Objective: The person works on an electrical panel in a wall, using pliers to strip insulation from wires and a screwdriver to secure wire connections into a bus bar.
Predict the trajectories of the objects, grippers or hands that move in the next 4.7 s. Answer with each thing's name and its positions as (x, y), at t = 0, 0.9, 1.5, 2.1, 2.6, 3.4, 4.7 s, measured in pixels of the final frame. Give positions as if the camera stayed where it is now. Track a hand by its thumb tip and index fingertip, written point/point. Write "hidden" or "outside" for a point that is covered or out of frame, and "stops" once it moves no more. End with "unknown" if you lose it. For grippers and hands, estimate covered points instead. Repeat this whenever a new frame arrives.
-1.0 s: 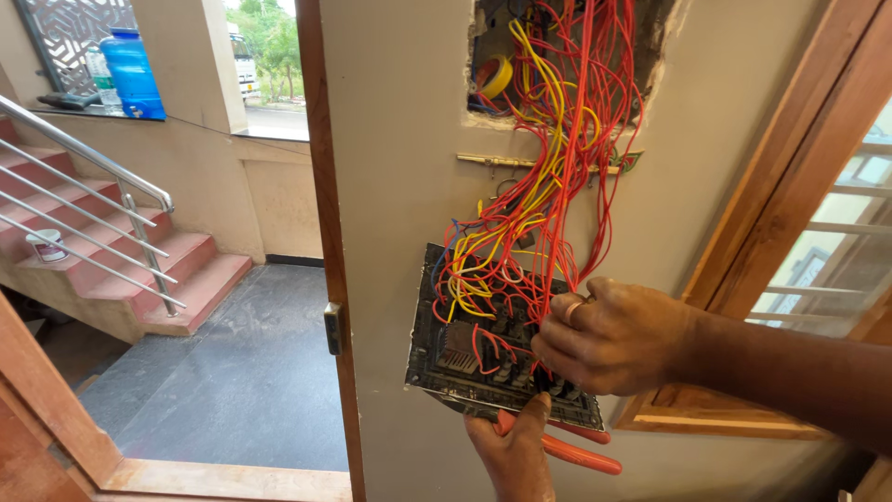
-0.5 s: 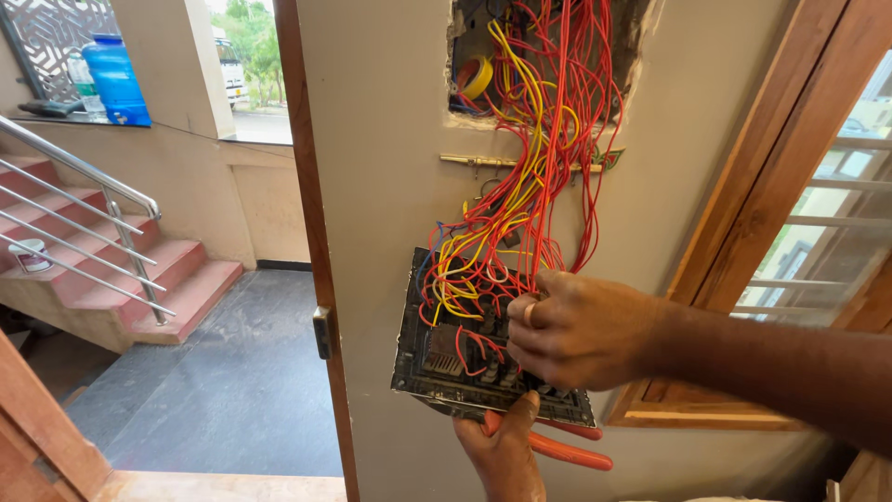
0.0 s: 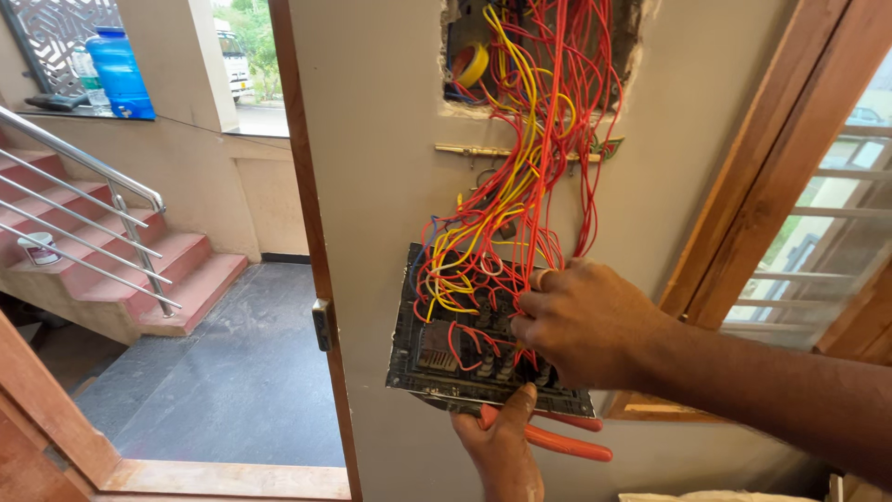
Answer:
black switchboard panel: (481, 335) (505, 332) (510, 333) (493, 344) (486, 335) (500, 340) (515, 336)
red-handled pliers: (505, 423) (535, 436) (538, 451) (509, 450) (502, 444) (527, 455) (548, 440)
yellow screwdriver: hidden (593, 287) (641, 294) (643, 266) (617, 220) (670, 358) (653, 479)
taped bundle of red wires: (587, 216) (587, 216) (587, 216) (587, 216) (611, 194) (646, 269) (611, 284)
left hand: (529, 387)/(488, 360) (541, 390)/(522, 370) (544, 399)/(535, 382) (521, 410)/(504, 387) (511, 399)/(494, 386) (533, 403)/(523, 396) (597, 409)/(597, 412)
right hand: (551, 352)/(535, 330) (557, 299)/(566, 306) (604, 292)/(591, 299) (607, 267)/(619, 263) (597, 224)/(603, 226) (650, 361)/(628, 360) (620, 490)/(601, 499)

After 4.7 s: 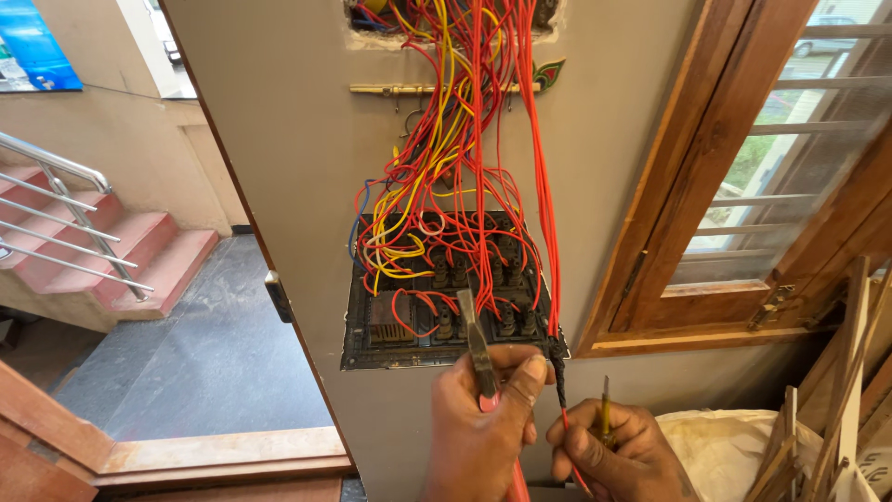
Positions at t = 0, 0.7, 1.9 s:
red-handled pliers: (489, 397) (477, 382) (477, 402)
yellow screwdriver: (606, 417) (589, 405) (565, 372)
taped bundle of red wires: (548, 223) (509, 227) (533, 198)
left hand: (537, 360)/(540, 362) (529, 358)/(508, 358) (524, 353)/(503, 348)
right hand: (573, 432)/(557, 441) (554, 424)/(547, 432) (565, 392)/(574, 353)

